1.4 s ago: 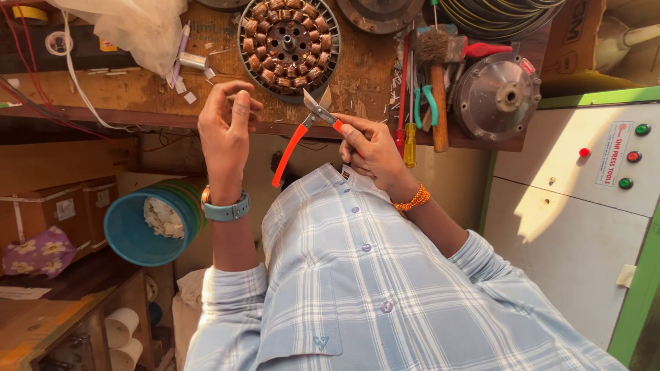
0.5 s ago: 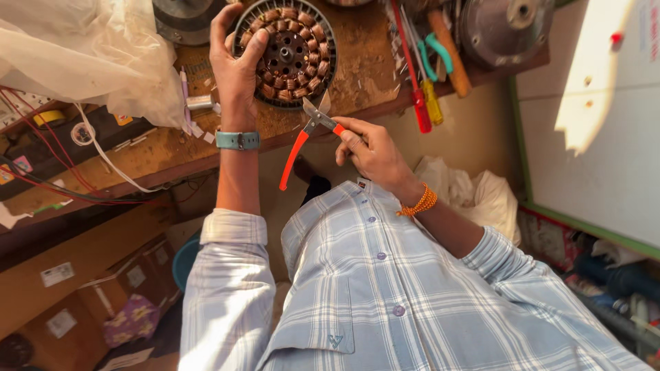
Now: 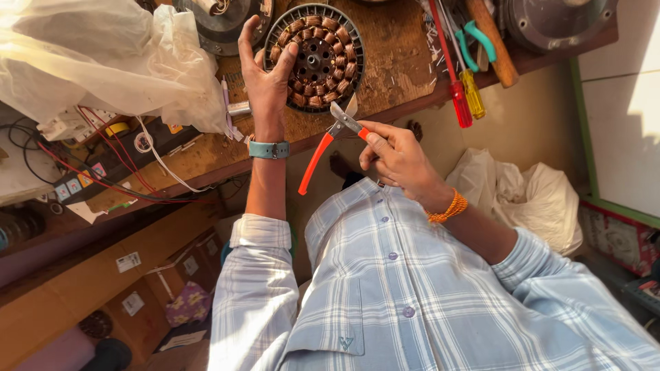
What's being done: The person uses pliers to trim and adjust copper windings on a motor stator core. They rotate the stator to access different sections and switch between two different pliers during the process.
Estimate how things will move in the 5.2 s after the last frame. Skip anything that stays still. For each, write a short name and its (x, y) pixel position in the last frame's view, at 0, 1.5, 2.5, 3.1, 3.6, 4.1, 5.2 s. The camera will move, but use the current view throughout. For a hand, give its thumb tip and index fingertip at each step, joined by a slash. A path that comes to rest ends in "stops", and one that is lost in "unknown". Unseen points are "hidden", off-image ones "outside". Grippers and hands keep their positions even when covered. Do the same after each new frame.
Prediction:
orange-handled cutting pliers: (340, 127) (369, 99) (394, 83) (415, 70) (508, 49) (459, 52) (402, 98)
copper-wound motor stator: (312, 59) (331, 38) (349, 13) (355, 6) (370, 41) stops
left hand: (294, 46)/(254, 15) (362, 154)/(362, 154) (364, 47)/(304, 62) (363, 36)/(292, 55) (358, 96)/(320, 101) (441, 81)/(460, 91) (352, 57)/(337, 44)
right hand: (374, 139)/(358, 128) (394, 103)/(382, 96) (395, 94)/(379, 118) (423, 93)/(423, 99) (517, 46)/(473, 71) (474, 49)/(454, 31) (426, 96)/(404, 92)

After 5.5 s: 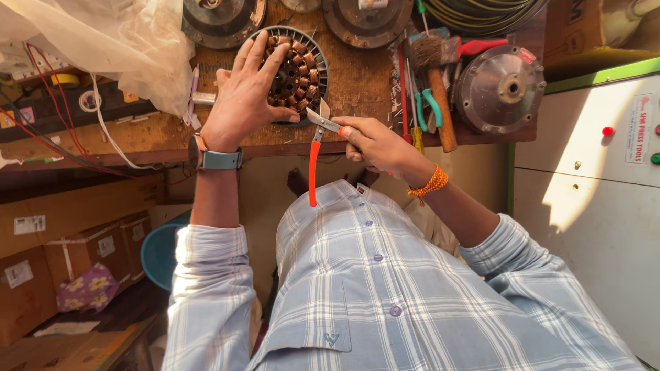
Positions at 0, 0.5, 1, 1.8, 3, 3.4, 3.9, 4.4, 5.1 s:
orange-handled cutting pliers: (324, 128) (329, 122) (327, 132) (327, 123) (329, 103) (335, 102) (335, 105) (346, 97) (413, 75)
copper-wound motor stator: (283, 74) (293, 62) (292, 66) (286, 68) (288, 50) (288, 50) (292, 45) (290, 42) (294, 50)
left hand: (295, 123)/(286, 41) (291, 113)/(319, 57) (287, 118)/(318, 63) (289, 118)/(320, 63) (334, 163)/(336, 169) (303, 140)/(299, 139) (313, 70)/(243, 71) (311, 64)/(244, 66) (312, 84)/(243, 80)
right hand: (347, 131)/(331, 122) (354, 124)/(333, 123) (345, 133)/(331, 122) (343, 124)/(331, 116) (350, 109)/(334, 99) (348, 105)/(330, 139) (348, 114)/(327, 138) (355, 117)/(352, 125) (411, 87)/(397, 99)

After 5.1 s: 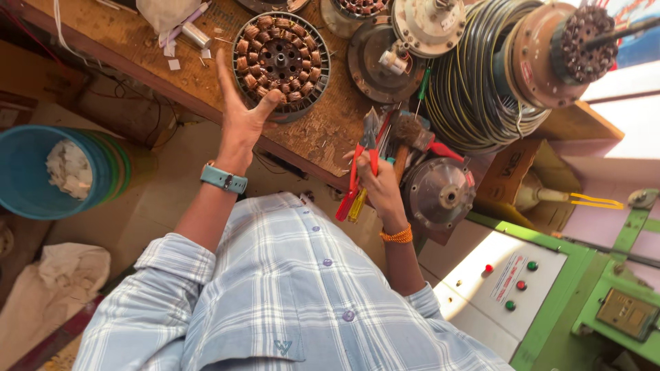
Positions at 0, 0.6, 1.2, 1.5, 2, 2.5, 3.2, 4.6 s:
orange-handled cutting pliers: (367, 147) (303, 122) (277, 141) (277, 137) (277, 135) (281, 137) (279, 133) (291, 132)
copper-wound motor stator: (279, 58) (259, 64) (259, 64) (262, 69) (268, 69) (273, 72) (280, 71) (286, 63)
left hand: (280, 97)/(217, 49) (279, 128)/(286, 158) (236, 77)/(230, 78) (255, 113)/(273, 41) (248, 111)/(289, 36) (247, 111)/(303, 49) (247, 109)/(316, 57) (284, 100)/(229, 55)
right hand: (361, 156)/(345, 158) (311, 134)/(316, 116) (298, 160)/(294, 151) (299, 155)/(289, 145) (291, 153)/(289, 133) (304, 155)/(298, 136) (299, 152)/(295, 135) (305, 149)/(271, 130)

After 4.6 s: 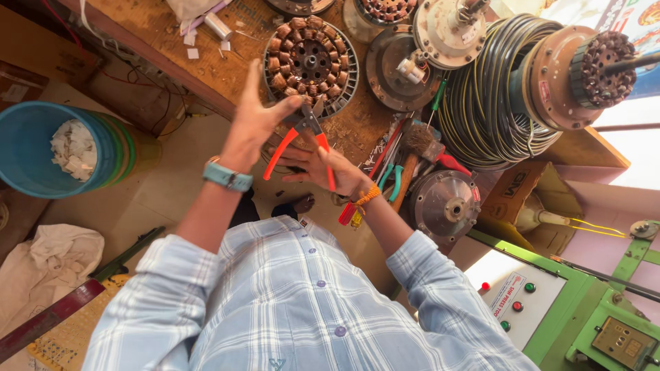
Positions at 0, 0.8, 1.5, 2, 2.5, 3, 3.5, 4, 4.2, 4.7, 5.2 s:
orange-handled cutting pliers: (307, 131) (320, 131) (396, 163) (397, 187) (397, 174) (385, 177) (374, 151) (353, 128) (332, 137) (291, 139) (279, 135)
copper-wound motor stator: (308, 62) (312, 57) (312, 58) (312, 76) (302, 66) stops
left hand: (304, 98)/(253, 49) (314, 93)/(261, 40) (322, 109)/(299, 12) (303, 120)/(354, 52) (302, 32)/(310, 22) (296, 15)/(294, 11) (300, 142)/(306, 130) (317, 134)/(303, 164) (300, 129)/(293, 148) (284, 38)/(276, 41) (325, 54)/(330, 17)
right hand: (320, 149)/(287, 128) (321, 146)/(306, 151) (390, 171)/(371, 174) (386, 187)/(374, 185) (391, 171)/(374, 162) (365, 173)/(363, 169) (367, 156)/(339, 146) (355, 138)/(362, 122) (347, 153)/(345, 139) (302, 153)/(295, 142) (287, 146)/(288, 135)

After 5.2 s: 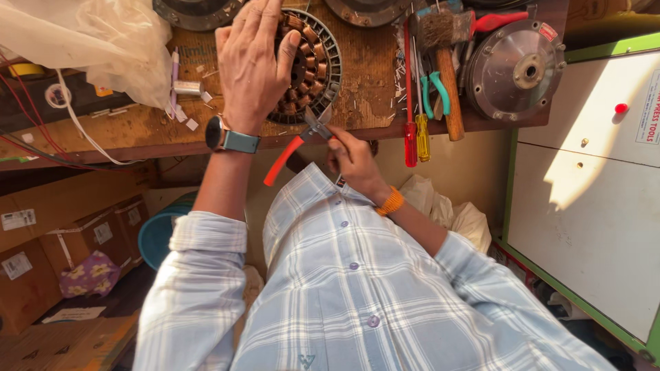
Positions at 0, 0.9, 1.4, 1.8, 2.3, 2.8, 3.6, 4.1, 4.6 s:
orange-handled cutting pliers: (313, 132) (316, 139) (319, 134) (316, 131) (325, 125) (329, 119) (339, 120) (358, 111) (429, 94)
copper-wound motor stator: (283, 62) (283, 66) (284, 61) (284, 61) (287, 64) (292, 58) (297, 52) (297, 45) (293, 62)
left hand: (296, 33)/outside (296, 38)/(286, 5) (292, 34)/(285, 2) (290, 33)/outside (301, 37)/(290, 6) (279, 127)/(272, 128) (315, 83)/(242, 71) (315, 72)/(240, 60) (314, 111)/(323, 7)
right hand: (327, 138)/(320, 125) (334, 144)/(328, 146) (340, 134)/(326, 132) (334, 132)/(329, 131) (340, 132)/(340, 115) (354, 134)/(338, 114) (345, 137)/(332, 155) (356, 132)/(367, 132) (428, 104)/(406, 126)

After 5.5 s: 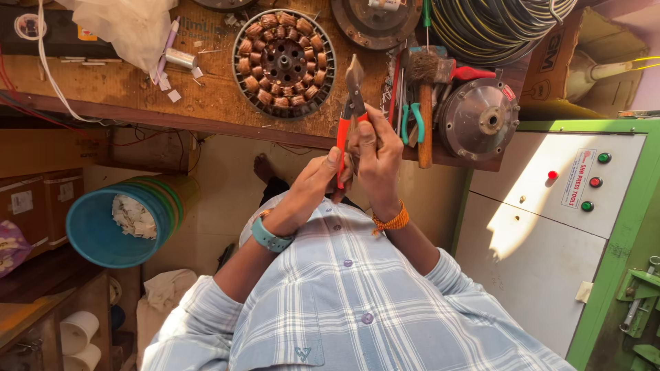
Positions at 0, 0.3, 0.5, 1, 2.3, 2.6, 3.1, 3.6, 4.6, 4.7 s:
orange-handled cutting pliers: (353, 115) (325, 127) (306, 142) (296, 138) (295, 133) (306, 128) (305, 120) (317, 114) stops
copper-wound motor stator: (284, 61) (284, 61) (284, 61) (284, 61) (275, 62) (280, 60) (286, 55) (293, 51) (287, 47) (289, 47)
left hand: (333, 148)/(342, 182) (276, 143)/(277, 172) (252, 129)/(240, 136) (256, 95)/(243, 86) (280, 107)/(293, 65) (283, 107)/(299, 65) (291, 101)/(299, 61) (283, 169)/(278, 163) (312, 79)/(227, 47) (310, 82)/(231, 51)
right hand: (362, 123)/(356, 105) (343, 145)/(339, 127) (326, 156)/(317, 143) (319, 152)/(306, 142) (310, 140)/(310, 128) (326, 138)/(322, 129) (321, 131)/(314, 118) (332, 137)/(325, 115) (324, 125)/(306, 144) (322, 131)/(307, 144)

